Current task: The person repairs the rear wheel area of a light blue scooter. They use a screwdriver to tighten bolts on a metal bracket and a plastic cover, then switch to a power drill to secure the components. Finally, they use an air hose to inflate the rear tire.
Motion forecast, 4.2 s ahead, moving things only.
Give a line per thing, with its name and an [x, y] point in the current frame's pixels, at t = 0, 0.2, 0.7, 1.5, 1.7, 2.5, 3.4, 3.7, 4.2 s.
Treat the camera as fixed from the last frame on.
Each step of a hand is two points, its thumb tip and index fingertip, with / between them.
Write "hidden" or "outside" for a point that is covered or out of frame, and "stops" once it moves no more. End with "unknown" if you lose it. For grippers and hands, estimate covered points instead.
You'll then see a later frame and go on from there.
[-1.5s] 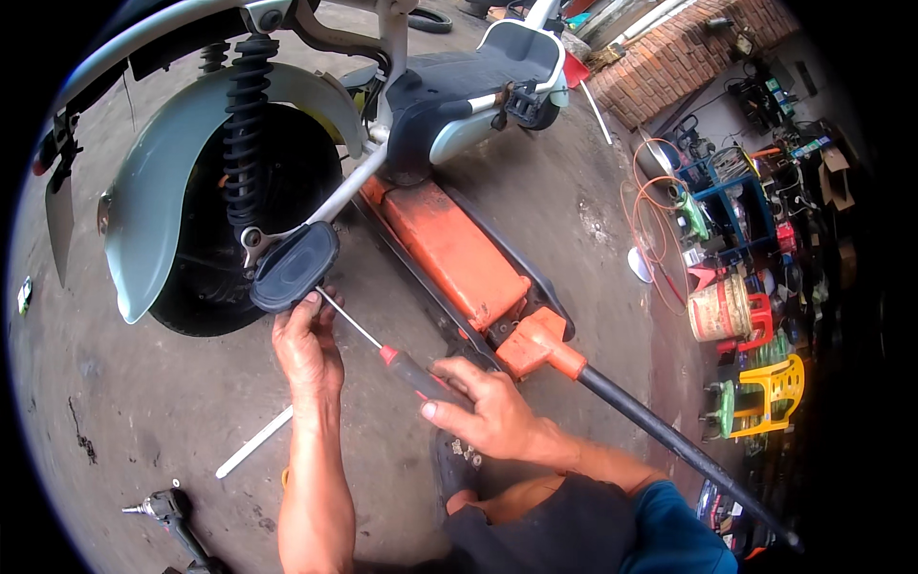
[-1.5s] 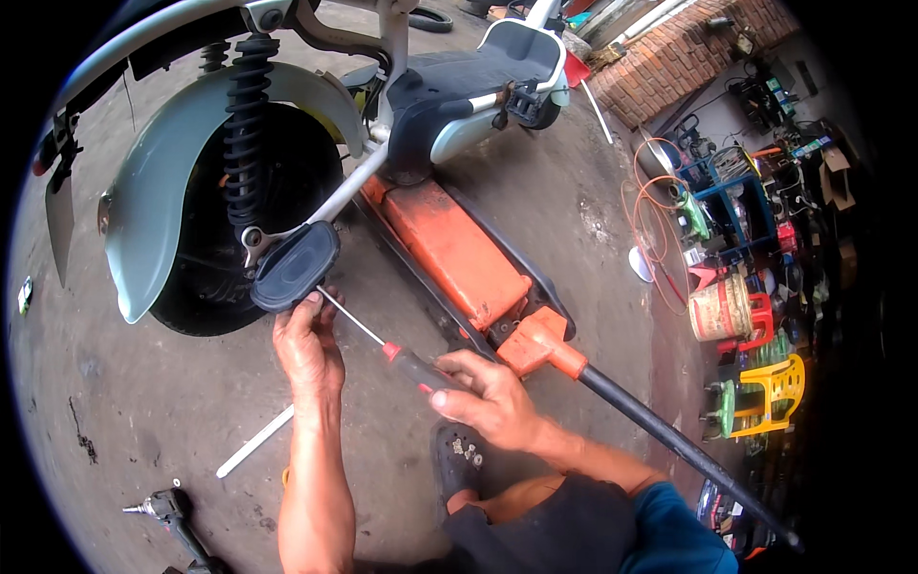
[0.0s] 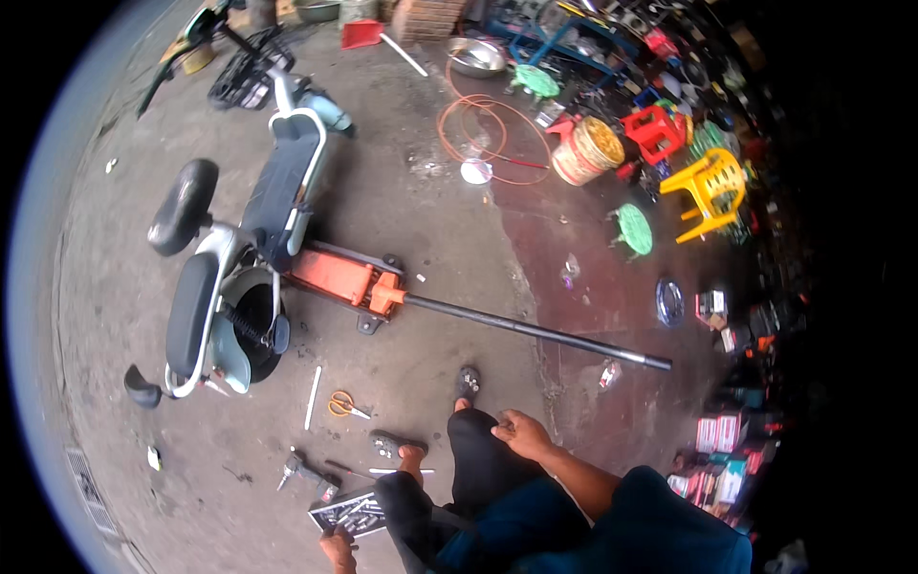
orange air hose with red end: [488, 141] [488, 141] [488, 141] [488, 141] [488, 141] [488, 141] [461, 105] [516, 59] [663, 165]
left hand: [342, 523]/[343, 521] [351, 490]/[351, 487] [585, 432]/[574, 431] [805, 239]/[805, 233] [773, 167]/[769, 157] [586, 197]/[578, 205] [583, 175]/[568, 181] [630, 156]/[623, 161] [782, 299]/[785, 303]
right hand: [499, 428]/[507, 417] [600, 430]/[598, 430] [676, 349]/[661, 351] [698, 310]/[695, 315] [690, 258]/[687, 262] [548, 62]/[540, 57] [548, 172]/[543, 179] [623, 129]/[622, 140] [630, 159]/[637, 166]

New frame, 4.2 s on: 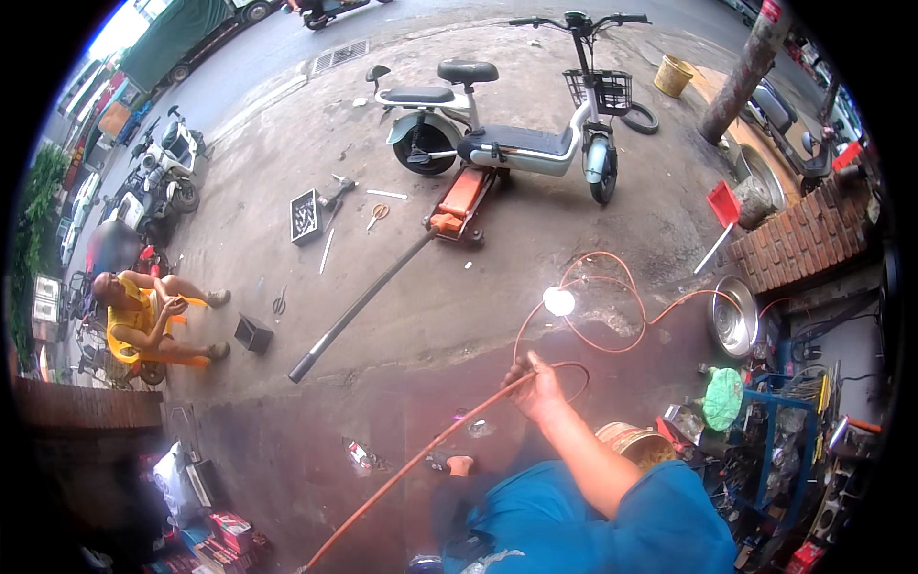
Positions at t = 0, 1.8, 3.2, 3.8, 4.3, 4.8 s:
orange air hose with red end: [516, 382] [164, 179] [315, 92] [410, 187] [401, 180] [401, 180]
black scooter rear wheel: [426, 149] [426, 149] [426, 149] [426, 149] [411, 154] [401, 150]
left hand: outside [62, 282]/[72, 276] [244, 46]/[251, 49] [360, 160]/[360, 161] [400, 157]/[402, 151] [397, 155]/[397, 151]
right hand: [536, 354]/[527, 364] [267, 164]/[271, 172] [404, 126]/[396, 129] [394, 159]/[395, 165] [413, 167]/[417, 170] [408, 170]/[409, 172]

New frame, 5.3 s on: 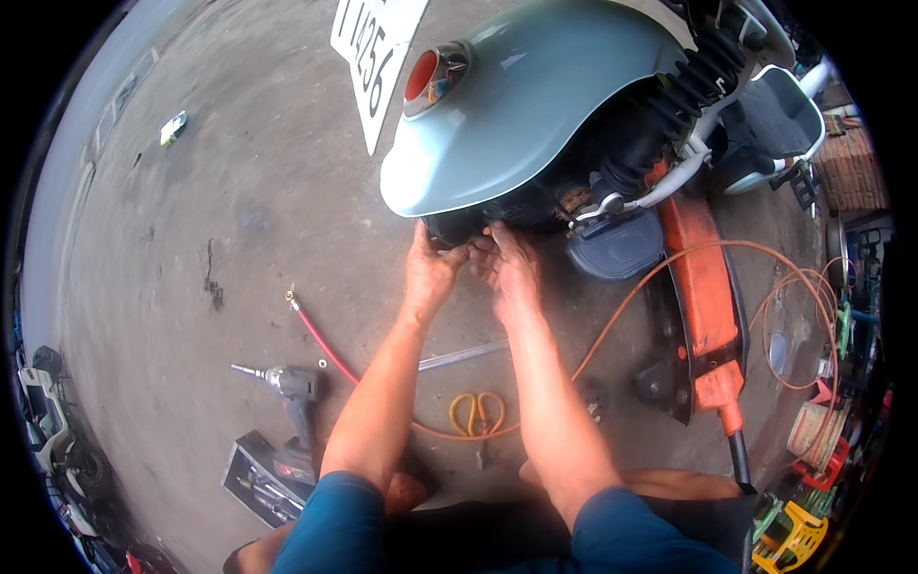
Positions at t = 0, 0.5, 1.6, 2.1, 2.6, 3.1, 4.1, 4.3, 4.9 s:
left hand: [465, 226]/[435, 207] [464, 258]/[438, 244] [512, 251]/[487, 243] [509, 253]/[487, 248] [509, 253]/[490, 250] [507, 253]/[491, 252] [500, 251]/[491, 256] [498, 252]/[491, 257] [495, 262]/[487, 269]
right hand: [496, 224]/[488, 229] [479, 244]/[481, 241] [495, 230]/[488, 229] [497, 227]/[491, 230] [494, 232]/[490, 234] [496, 231]/[492, 237] [496, 230]/[490, 235] [496, 229]/[490, 234] [502, 232]/[496, 234]

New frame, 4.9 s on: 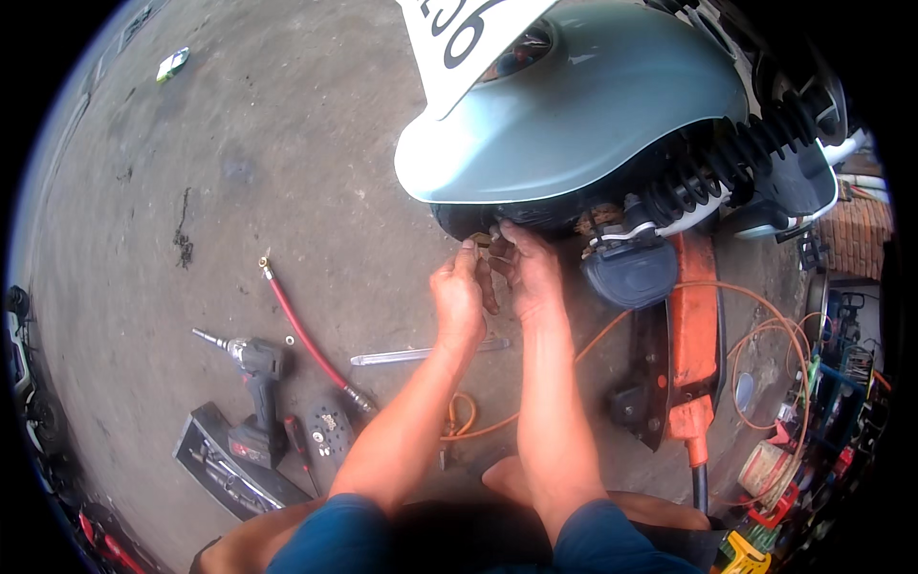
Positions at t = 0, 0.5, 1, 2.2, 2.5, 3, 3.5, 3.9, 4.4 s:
orange air hose with red end: [594, 343] [594, 343] [594, 343] [631, 325] [602, 353] [595, 342] [591, 345] [593, 350] [587, 355]
left hand: [493, 253]/[481, 259] [380, 270]/[358, 270] [269, 264]/[253, 274] [620, 350]/[642, 371] [474, 243]/[491, 248] [444, 224]/[458, 226] [456, 223]/[468, 226] [481, 222]/[490, 229] [465, 224]/[474, 231]
right hand: [508, 223]/[500, 224] [491, 222]/[484, 236] [501, 217]/[488, 237] [503, 213]/[491, 227] [496, 214]/[490, 223] [504, 212]/[500, 217] [507, 212]/[506, 229] [503, 208]/[507, 217] [499, 222]/[502, 230]

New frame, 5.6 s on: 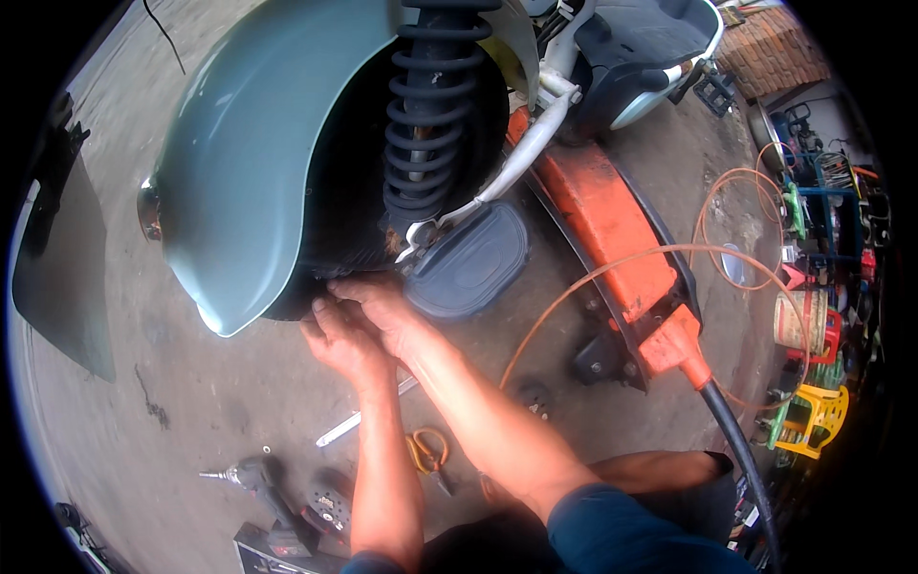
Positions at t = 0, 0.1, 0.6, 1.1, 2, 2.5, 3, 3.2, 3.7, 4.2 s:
left hand: [319, 298]/[332, 306] [320, 295]/[334, 296] [321, 295]/[330, 289] [323, 295]/[332, 290] [323, 293]/[329, 290] [323, 294]/[326, 288] [324, 294]/[330, 292] stops

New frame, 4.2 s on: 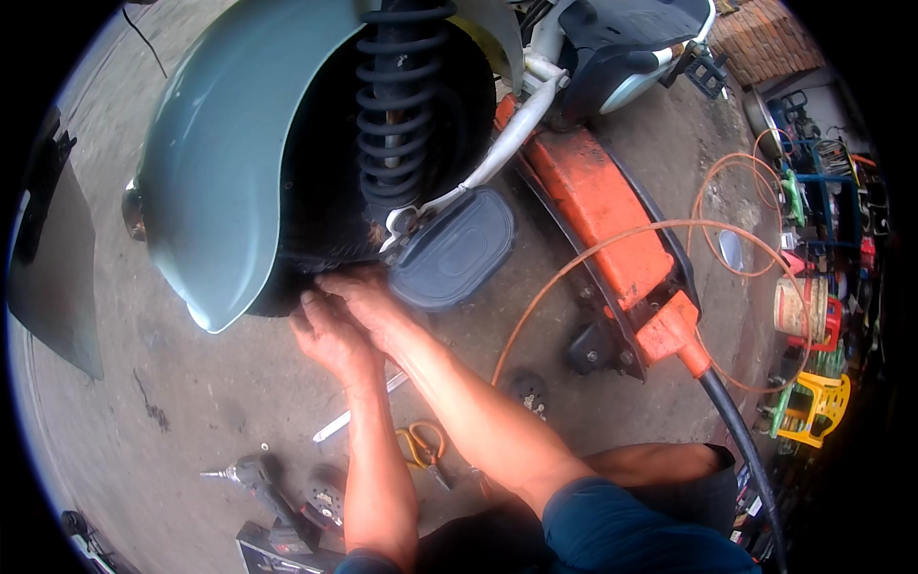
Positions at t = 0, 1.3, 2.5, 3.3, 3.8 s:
orange air hose with red end: [534, 304] [532, 320] [516, 339] stops
black scooter rear wheel: [330, 198] [330, 198] [353, 257] [347, 262] [372, 276]
left hand: [310, 293]/[319, 289] [307, 298]/[313, 289] [249, 333]/[218, 314] [215, 340]/[197, 300] [186, 437]/[189, 431]
right hand: [320, 279]/[313, 281] [326, 281]/[322, 279] [366, 288]/[361, 294] [380, 299]/[377, 305] [387, 303]/[386, 309]

